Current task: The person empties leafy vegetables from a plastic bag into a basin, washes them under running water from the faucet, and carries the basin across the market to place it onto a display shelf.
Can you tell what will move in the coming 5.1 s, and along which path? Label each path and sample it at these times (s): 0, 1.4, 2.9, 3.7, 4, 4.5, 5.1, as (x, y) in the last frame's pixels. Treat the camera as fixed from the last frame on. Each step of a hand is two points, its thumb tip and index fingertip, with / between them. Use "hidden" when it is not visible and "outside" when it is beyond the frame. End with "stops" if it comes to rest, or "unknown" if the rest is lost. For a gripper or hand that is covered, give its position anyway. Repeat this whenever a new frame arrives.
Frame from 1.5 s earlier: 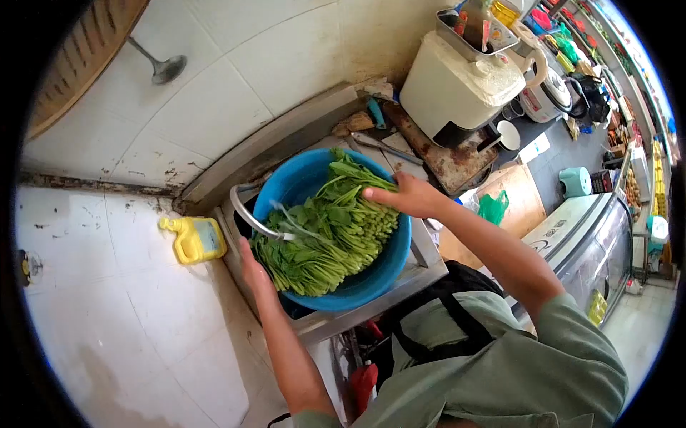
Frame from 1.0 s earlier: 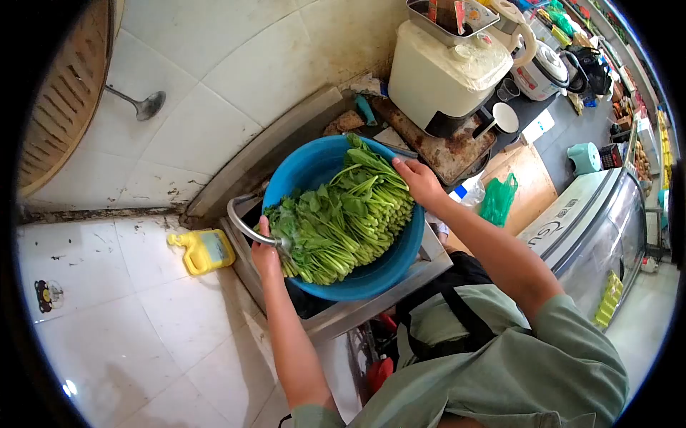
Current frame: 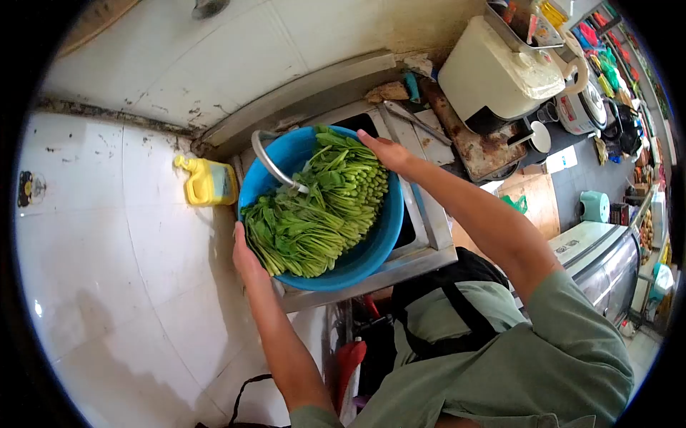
blue plastic basin: (320, 209) (294, 231) (322, 227) (373, 195) (369, 188) (365, 177) (365, 179)
bunch of leafy green vegetables: (318, 210) (295, 234) (323, 232) (370, 196) (367, 187) (363, 178) (362, 178)
left hand: (237, 223)/(251, 220) (255, 275)/(257, 275) (264, 281)/(276, 272) (281, 200)/(292, 199) (278, 179)/(282, 193) (278, 158)/(275, 161) (291, 160)/(277, 180)
right hand: (360, 134)/(372, 145) (301, 179)/(311, 147) (330, 161)/(333, 142) (427, 144)/(427, 150) (430, 145)/(430, 154) (430, 144)/(433, 154) (432, 145)/(435, 151)

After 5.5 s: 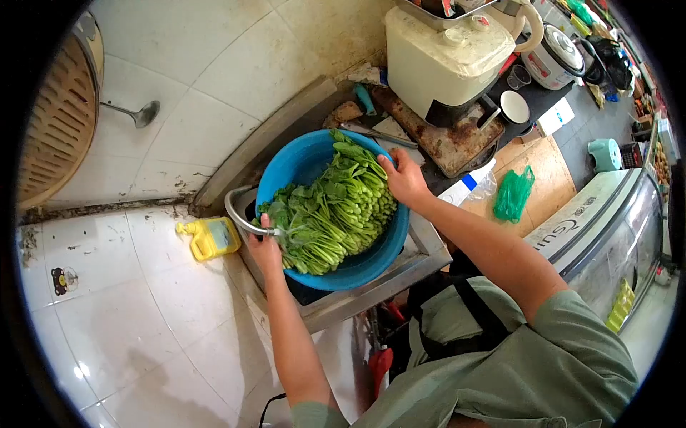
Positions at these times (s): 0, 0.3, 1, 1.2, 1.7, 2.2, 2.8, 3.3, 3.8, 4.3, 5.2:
blue plastic basin: (332, 210) (334, 214) (342, 232) (345, 236) stops
bunch of leafy green vegetables: (329, 211) (331, 215) (340, 233) (343, 238) (345, 240) stops
left hand: (264, 214)/(261, 221) (269, 226)/(261, 240) (285, 266)/(279, 283) (290, 275)/(290, 292) (300, 285)/(299, 300) (298, 287)/(297, 302) (299, 297)/(300, 290) (298, 297)/(303, 290) (297, 297)/(300, 293) (301, 295)/(304, 296) (302, 297)/(308, 294)
right hand: (380, 156)/(391, 160) (378, 156)/(390, 159) (360, 160)/(372, 154) (357, 162)/(368, 154) (353, 165)/(364, 159) (354, 165)/(362, 157) (353, 163)/(361, 157) stops

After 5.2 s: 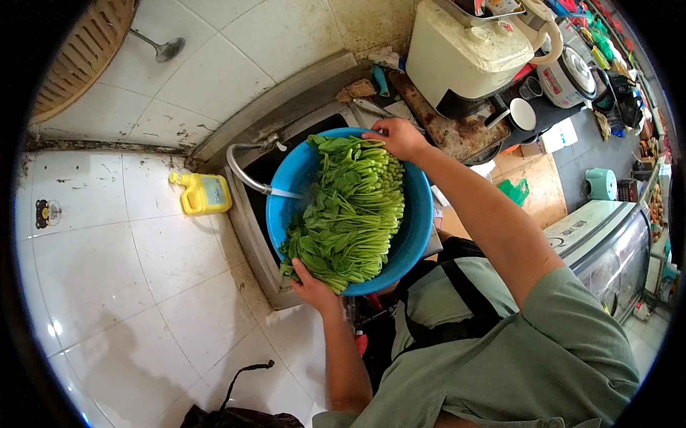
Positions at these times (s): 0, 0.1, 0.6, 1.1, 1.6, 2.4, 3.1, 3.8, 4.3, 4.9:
left hand: (293, 264)/(298, 264) (294, 263)/(299, 260) (294, 263)/(298, 261) (294, 264)/(298, 261) (294, 264)/(297, 264) (296, 263)/(296, 266) (301, 264)/(305, 271) (279, 288)/(293, 257) (285, 279)/(300, 261) (291, 274)/(309, 273)
right hand: (362, 137)/(374, 135) (362, 137)/(374, 135) (362, 137)/(373, 136) (361, 137)/(372, 135) (360, 137)/(371, 135) (359, 140)/(373, 135) (319, 202)/(324, 168) (307, 275)/(303, 263) (315, 269)/(314, 258) (300, 220)/(300, 196)

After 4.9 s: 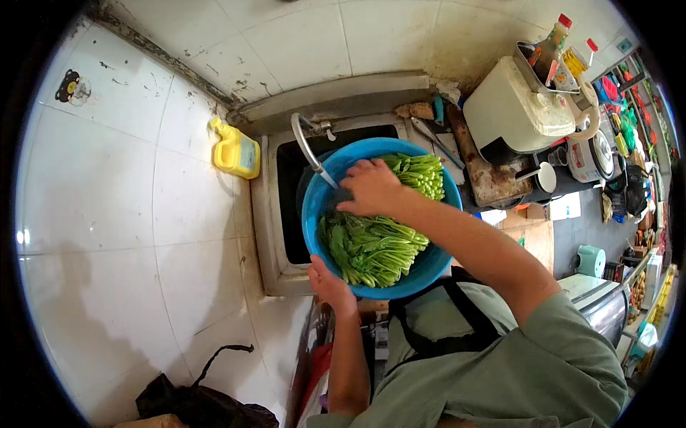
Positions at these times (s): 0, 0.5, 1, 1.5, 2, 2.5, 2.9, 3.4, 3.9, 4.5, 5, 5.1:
blue plastic basin: (382, 218) (381, 218) (379, 218) (377, 219) (378, 218) (379, 218) (381, 217) (379, 218) (373, 218) (368, 218) stops
bunch of leafy green vegetables: (381, 227) (380, 227) (377, 228) (377, 228) (376, 225) (375, 225) (378, 223) (377, 219) (373, 220) (368, 220) stops
left hand: (311, 260)/(328, 264) (317, 255)/(328, 266) stops
right hand: (341, 208)/(344, 186) (343, 225)/(352, 205) (321, 173)/(321, 184) (329, 191)/(333, 209) (320, 165)/(318, 177) (336, 160)/(343, 178) (395, 180)/(420, 178) (342, 126)/(348, 126) (325, 142)/(337, 137) stops

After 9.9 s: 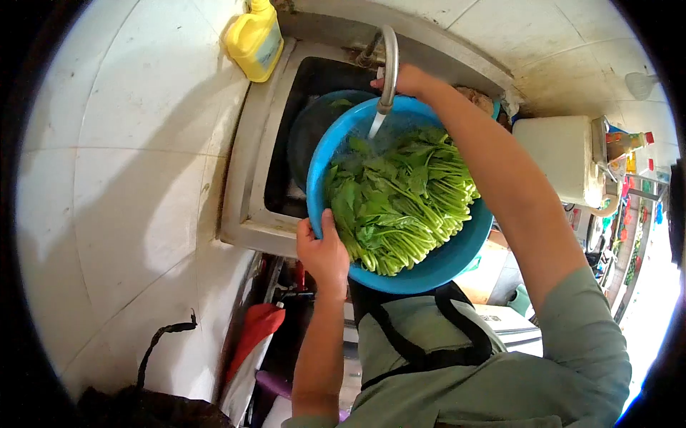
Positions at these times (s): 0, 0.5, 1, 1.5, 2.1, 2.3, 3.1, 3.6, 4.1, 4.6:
blue plastic basin: (400, 195) (403, 192) (414, 195) (475, 254) (568, 388) (578, 392) (595, 325) (613, 272) (632, 195) (634, 114)
bunch of leafy green vegetables: (397, 199) (404, 197) (414, 193) (474, 254) (568, 389) (578, 394) (595, 325) (613, 272) (632, 195) (634, 114)
small white faucet handle: (381, 74) (389, 61) hidden hidden hidden hidden hidden hidden hidden hidden
left hand: (326, 212)/(326, 225) (329, 215)/(328, 226) (336, 214)/(328, 218) (414, 227)/(405, 226) (600, 363)/(587, 373) (609, 366)/(602, 373) (608, 295)/(605, 296) (624, 252)/(623, 253) (640, 176)/(638, 177) (638, 100)/(637, 103)
right hand: (370, 87)/(381, 83) (399, 47)/(406, 60) (483, 141)/(471, 144) (526, 249)/(510, 247) (569, 387)/(563, 382) (568, 398)/(565, 397) (586, 346)/(586, 345) (607, 285)/(606, 283) (627, 205)/(626, 204) (632, 116)/(630, 117)

